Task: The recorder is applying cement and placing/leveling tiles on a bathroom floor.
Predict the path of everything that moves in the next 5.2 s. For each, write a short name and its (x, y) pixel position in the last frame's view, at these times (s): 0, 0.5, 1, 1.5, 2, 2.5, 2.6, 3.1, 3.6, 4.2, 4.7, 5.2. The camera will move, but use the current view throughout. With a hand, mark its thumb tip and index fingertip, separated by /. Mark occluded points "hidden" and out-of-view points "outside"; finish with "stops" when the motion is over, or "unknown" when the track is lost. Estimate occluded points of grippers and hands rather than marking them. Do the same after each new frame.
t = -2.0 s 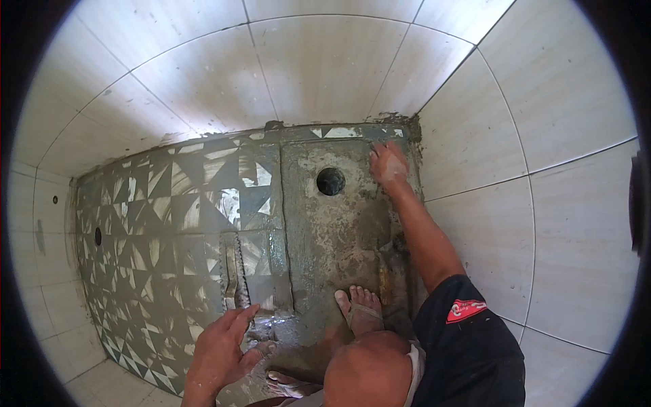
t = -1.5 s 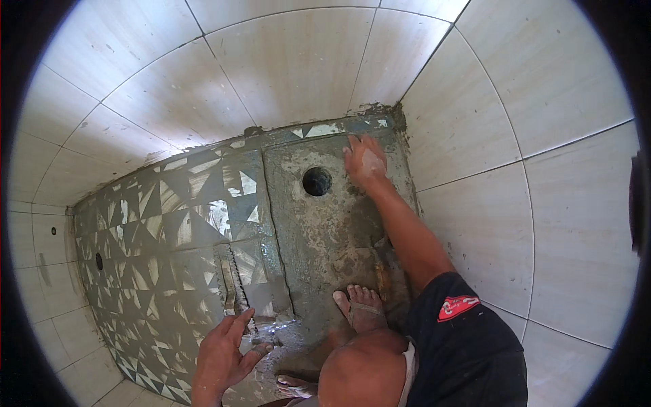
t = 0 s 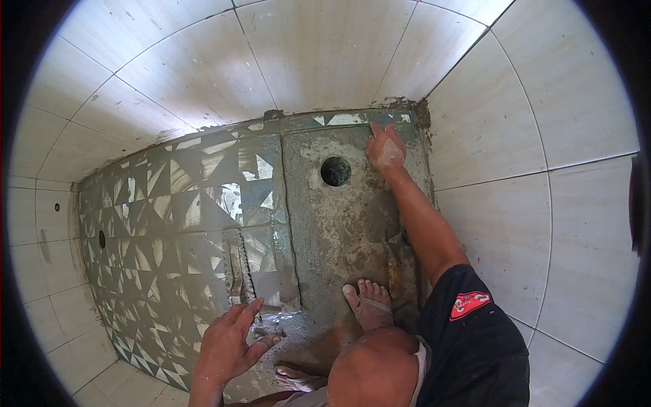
left hand: (270, 344)/(257, 301) (266, 344)/(254, 301) (267, 343)/(255, 300) (276, 338)/(265, 295) (267, 341)/(254, 300) (265, 340)/(255, 298) (265, 341)/(255, 299) (265, 339)/(255, 297) (271, 353)/(265, 311) (246, 356)/(228, 314) outside outside
right hand: (371, 141)/(373, 124) (366, 139)/(370, 123) (375, 140)/(377, 126) (386, 133)/(386, 118) (372, 135)/(373, 122) (370, 132)/(370, 116) (369, 132)/(370, 116) (358, 148)/(366, 134) (313, 236)/(317, 221) (323, 270)/(319, 253) (402, 367)/(413, 358) (371, 384)/(379, 365)

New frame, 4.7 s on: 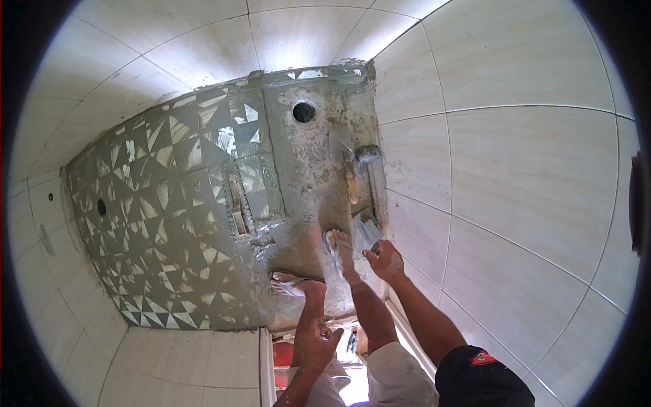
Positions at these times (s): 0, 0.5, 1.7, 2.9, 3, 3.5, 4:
notched steel trowel: (237, 201) (237, 201) (237, 201) (237, 201) (237, 201) (239, 181) (233, 225)
wooden-handled masonry trowel: (346, 163) (346, 163) (346, 163) (309, 202) (305, 199) (303, 206) (295, 225)
left hand: (342, 330)/(325, 318) (354, 332)/(333, 316) (339, 359)/(329, 349) (351, 330)/(350, 319) (322, 330)/(319, 314) (247, 207)/(229, 199) (237, 245)/(223, 238)
right hand: (367, 254)/(374, 248) (346, 267)/(350, 253) (346, 288)/(351, 282) (326, 221)/(332, 214) (324, 218)/(329, 211) (327, 223)/(328, 210) (321, 237)/(319, 224)

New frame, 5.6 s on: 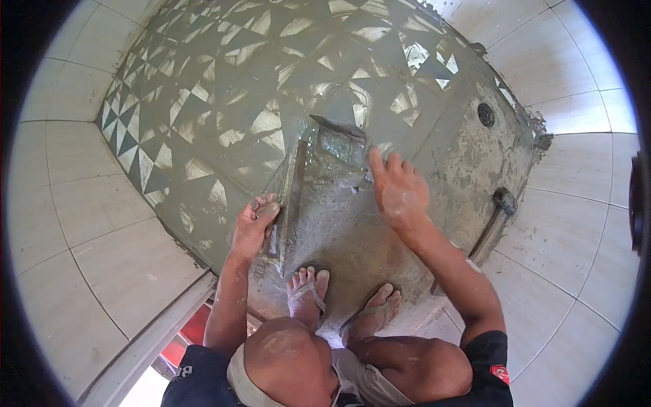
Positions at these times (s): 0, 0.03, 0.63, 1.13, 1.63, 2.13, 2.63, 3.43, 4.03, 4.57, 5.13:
notched steel trowel: (286, 203) (286, 204) (296, 199) (276, 203) (286, 211) (283, 210) (282, 210) (280, 210) (278, 216) (288, 234) (304, 214)
wooden-handled masonry trowel: (355, 138) (355, 142) (414, 186) (393, 153) (355, 148) (353, 175) (377, 184) (399, 178) (368, 149) (347, 179) (386, 188)
left hand: (275, 208)/(274, 199) (275, 207)/(274, 197) (287, 202)/(286, 192) (264, 205)/(264, 198) (273, 211)/(272, 202) (273, 214)/(272, 207) (272, 215)/(271, 207) (273, 215)/(271, 205) (270, 218)/(270, 211) (275, 238)/(277, 231) (291, 231)/(287, 219)
right hand: (387, 180)/(383, 157) (387, 180)/(383, 156) (427, 233)/(430, 209) (403, 202)/(409, 177) (376, 193)/(379, 167) (387, 220)/(385, 198) (394, 227)/(395, 202) (407, 223)/(411, 200) (386, 192)/(387, 169) (382, 218)/(379, 197) (407, 231)/(411, 211)

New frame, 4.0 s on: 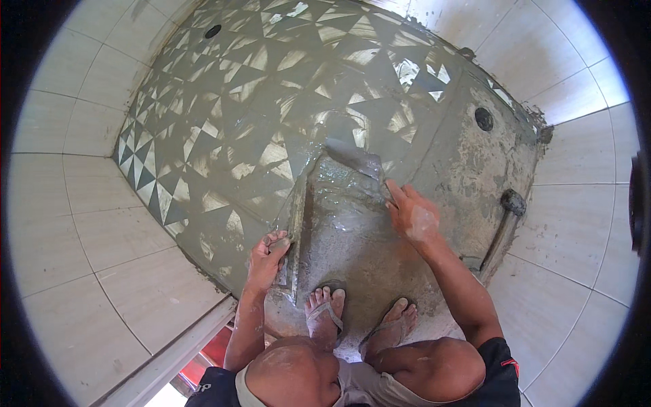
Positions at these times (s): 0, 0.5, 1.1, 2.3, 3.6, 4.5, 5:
notched steel trowel: (293, 239) (302, 256) (312, 239) (315, 243) (307, 247) (312, 246) (312, 244)
wooden-handled masonry trowel: (369, 169) (355, 200) (397, 200) (407, 220) (420, 223) (434, 227) (437, 225)
left hand: (285, 242)/(284, 235) (290, 260)/(292, 253) (305, 253)/(301, 242) (315, 255)/(303, 238) (308, 259)/(296, 241) stops
right hand: (393, 209)/(392, 186) (391, 234)/(386, 213) (417, 244)/(419, 224) (420, 261)/(427, 242) (425, 267)/(432, 249) (432, 266)/(441, 251) (435, 265)/(445, 253)

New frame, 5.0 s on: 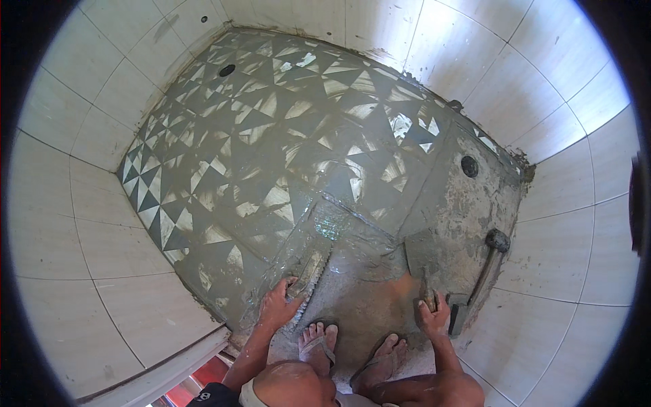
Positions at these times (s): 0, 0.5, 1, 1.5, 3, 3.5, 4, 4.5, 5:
notched steel trowel: (306, 283) (304, 281) (307, 278) (306, 278) (311, 281) (260, 275) (278, 280) (279, 263) (276, 266)
wooden-handled masonry trowel: (424, 267) (423, 267) (427, 265) (423, 264) (426, 264) (321, 284) (352, 287) (320, 254) (369, 283)
left hand: (304, 297)/(293, 280) (307, 295)/(295, 279) (306, 296)/(295, 280) (304, 296)/(295, 278) (307, 298)/(295, 280) (259, 282)/(247, 270) (273, 283)/(262, 271) (274, 275)/(264, 262) (273, 277)/(263, 264)
right hand: (422, 303)/(432, 292) (425, 302)/(434, 291) (426, 299)/(430, 292) (425, 298)/(430, 289) (425, 301)/(432, 292) (335, 307)/(338, 304) (349, 314)/(352, 312) (315, 276)/(321, 280) (358, 307)/(361, 304)

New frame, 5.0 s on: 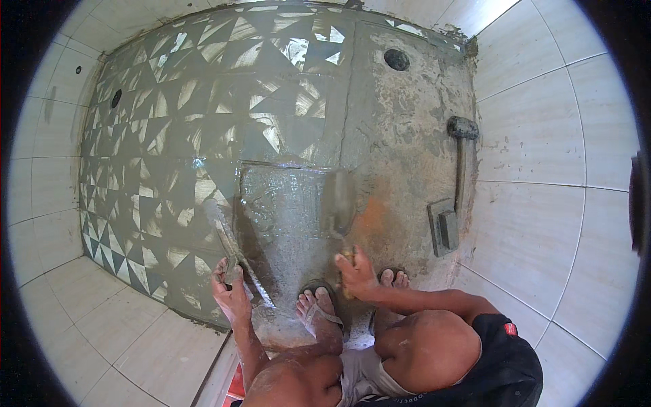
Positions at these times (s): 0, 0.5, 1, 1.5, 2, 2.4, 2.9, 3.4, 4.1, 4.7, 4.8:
notched steel trowel: (237, 255) (241, 248) (262, 252) (233, 262) (233, 268) (241, 256) (263, 255) (273, 256) stops
wooden-handled masonry trowel: (339, 226) (358, 244) (357, 246) (290, 235) (279, 213) (329, 221) (340, 247) (348, 222) (377, 209) (356, 213) (355, 207)
left hand: (238, 268)/(225, 260) (241, 263)/(228, 254) (262, 268)/(249, 257) (239, 274)/(224, 266) (236, 281)/(221, 274) (242, 270)/(229, 262) (264, 272)/(249, 261) (268, 262)/(250, 249) (292, 152)/(260, 128) unknown
right hand: (337, 256)/(342, 250) (381, 268)/(385, 256) (384, 270)/(385, 255) (312, 264)/(314, 252) (281, 246)/(295, 242) (329, 254)/(337, 252) (364, 272)/(366, 260) (370, 248)/(370, 243) (381, 236)/(378, 230) (363, 230)/(354, 231) (365, 225)/(358, 227)

